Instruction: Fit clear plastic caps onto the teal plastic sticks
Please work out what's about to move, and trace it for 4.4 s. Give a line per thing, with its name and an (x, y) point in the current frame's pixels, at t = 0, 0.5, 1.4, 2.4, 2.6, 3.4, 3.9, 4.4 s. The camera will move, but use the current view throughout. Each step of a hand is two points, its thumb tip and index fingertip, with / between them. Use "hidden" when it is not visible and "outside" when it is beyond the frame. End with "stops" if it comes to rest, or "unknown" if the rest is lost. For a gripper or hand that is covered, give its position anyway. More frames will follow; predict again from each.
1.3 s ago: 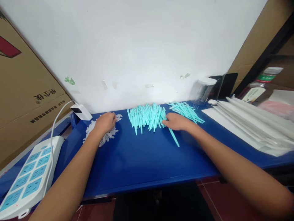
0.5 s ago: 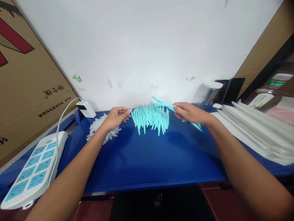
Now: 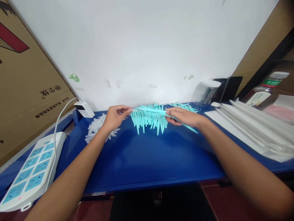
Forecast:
bunch of teal plastic sticks: (163, 114) (159, 117) (159, 120) (160, 120) (161, 121) (159, 114) stops
left hand: (134, 111)/(133, 110) (134, 110)/(133, 110) (133, 110)/(131, 109) (132, 110)/(131, 108) (133, 110)/(132, 109) (124, 116)/(120, 115) (126, 120)/(124, 120) (132, 113)/(130, 113)
right hand: (166, 115)/(171, 121) (164, 120)/(171, 127) (164, 123)/(172, 126) (166, 124)/(173, 126) (165, 124)/(173, 126) (162, 118)/(170, 122) stops

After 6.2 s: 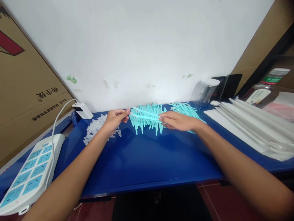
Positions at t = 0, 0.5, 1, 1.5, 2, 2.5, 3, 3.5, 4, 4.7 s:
bunch of teal plastic sticks: (154, 116) (154, 115) (154, 113) (155, 112) (155, 110) (152, 112) (151, 114) (151, 113) (156, 109) (157, 106)
clear plastic cap: hidden hidden hidden hidden (143, 121) (130, 110) (129, 111) (131, 113) (133, 114) (135, 110)
left hand: (132, 110)/(130, 116) (128, 105)/(129, 112) (120, 138)/(121, 133) (132, 128)/(130, 127) (144, 122)/(145, 121) (132, 110)/(131, 110) (131, 110)/(129, 110) (130, 108)/(130, 110) (132, 109)/(131, 110) (135, 112)/(132, 111)
right hand: (158, 119)/(167, 125) (157, 116)/(165, 122) (158, 114)/(168, 120) (158, 112)/(168, 118) (156, 110)/(163, 118) (156, 114)/(164, 121) (156, 114)/(164, 123) (159, 109)/(163, 116) (162, 102)/(163, 108) (165, 100)/(166, 106)

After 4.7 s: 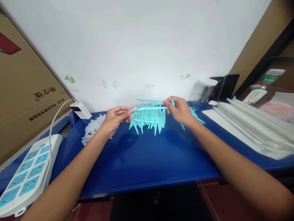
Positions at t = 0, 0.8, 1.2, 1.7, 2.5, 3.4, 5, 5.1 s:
bunch of teal plastic sticks: (155, 106) (153, 110) (156, 105) (158, 110) (164, 108) (184, 111) hidden hidden
teal plastic stick: (145, 122) (145, 122) (145, 122) (145, 122) (145, 122) (145, 122) hidden (157, 113)
left hand: (133, 112)/(131, 111) (137, 115)/(137, 113) (133, 115)/(132, 114) (116, 130)/(114, 127) (125, 120)/(121, 120) (126, 120)/(123, 120) (137, 117)/(139, 116) (139, 118)/(140, 119)
right hand: (163, 100)/(164, 106) (159, 105)/(161, 111) (164, 101)/(165, 107) (160, 104)/(163, 110) (167, 104)/(169, 111) (188, 106)/(195, 107) unknown

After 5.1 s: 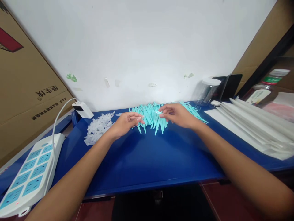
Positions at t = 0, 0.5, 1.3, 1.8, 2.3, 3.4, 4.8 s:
teal plastic stick: (162, 113) (158, 118) (155, 119) (155, 121) hidden hidden hidden
bunch of teal plastic sticks: hidden hidden hidden hidden (182, 110) (167, 114) (158, 115)
clear plastic cap: (140, 118) (142, 117) (146, 117) (148, 121) hidden hidden hidden
clear plastic cap: hidden hidden hidden hidden hidden (134, 112) (146, 124)
left hand: (143, 118)/(143, 119) (147, 119)/(144, 122) (146, 117)/(147, 119) (149, 120)/(149, 121) (141, 116)/(141, 110) (139, 112)/(137, 115) (147, 123)/(144, 129)
right hand: (159, 116)/(159, 114) (157, 118)/(155, 120) (155, 121)/(153, 121) (152, 122)/(152, 119) (176, 103)/(181, 107) (165, 119)/(169, 117) (156, 116)/(159, 118)

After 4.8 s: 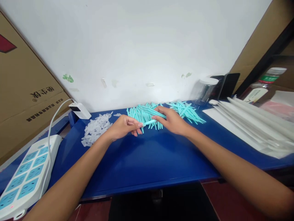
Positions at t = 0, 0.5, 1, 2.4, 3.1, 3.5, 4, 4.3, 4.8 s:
bunch of teal plastic sticks: (155, 115) (159, 107) (153, 117) (153, 119) (155, 119) (155, 116) stops
clear plastic cap: hidden hidden hidden hidden hidden (134, 116) (140, 115) stops
left hand: (144, 123)/(142, 130) (118, 134)/(114, 132) (135, 115)/(134, 116) (132, 116)/(134, 120) (130, 122)/(127, 121) (136, 114)/(134, 114) (140, 116)/(137, 117) stops
right hand: (154, 117)/(156, 119) (160, 109)/(162, 111) (153, 118)/(158, 122) (151, 124)/(156, 126) (152, 123)/(158, 126) (153, 118)/(158, 122) (152, 121)/(156, 123) stops

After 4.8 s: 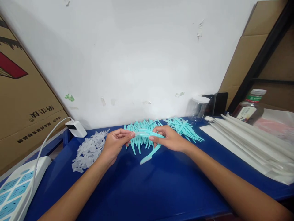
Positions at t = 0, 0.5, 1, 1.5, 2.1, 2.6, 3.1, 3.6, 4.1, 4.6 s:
bunch of teal plastic sticks: (151, 135) (150, 138) (146, 139) (149, 140) (152, 136) (151, 142) (151, 138) (148, 138) (148, 135) (149, 136)
clear plastic cap: (137, 133) (141, 138) hidden hidden hidden hidden hidden hidden hidden hidden
clear plastic cap: hidden (115, 132) (115, 132) (115, 132) (115, 132) (116, 134) (117, 133) (133, 132) stops
left hand: (136, 134)/(133, 135) (140, 139)/(135, 137) (141, 139)/(138, 133) (139, 136)/(139, 142) (113, 136)/(112, 136) (116, 134)/(116, 133) (118, 135)/(119, 133) (132, 131)/(132, 130) (134, 133)/(134, 133) (134, 134)/(133, 131)
right hand: (149, 140)/(154, 142) (146, 143)/(151, 143) (145, 145)/(151, 143) (146, 145)/(153, 142) (150, 137)/(157, 139) (149, 139)/(156, 143) (150, 135)/(157, 141) (148, 137)/(154, 142) (150, 134)/(156, 140) (151, 136)/(156, 141)

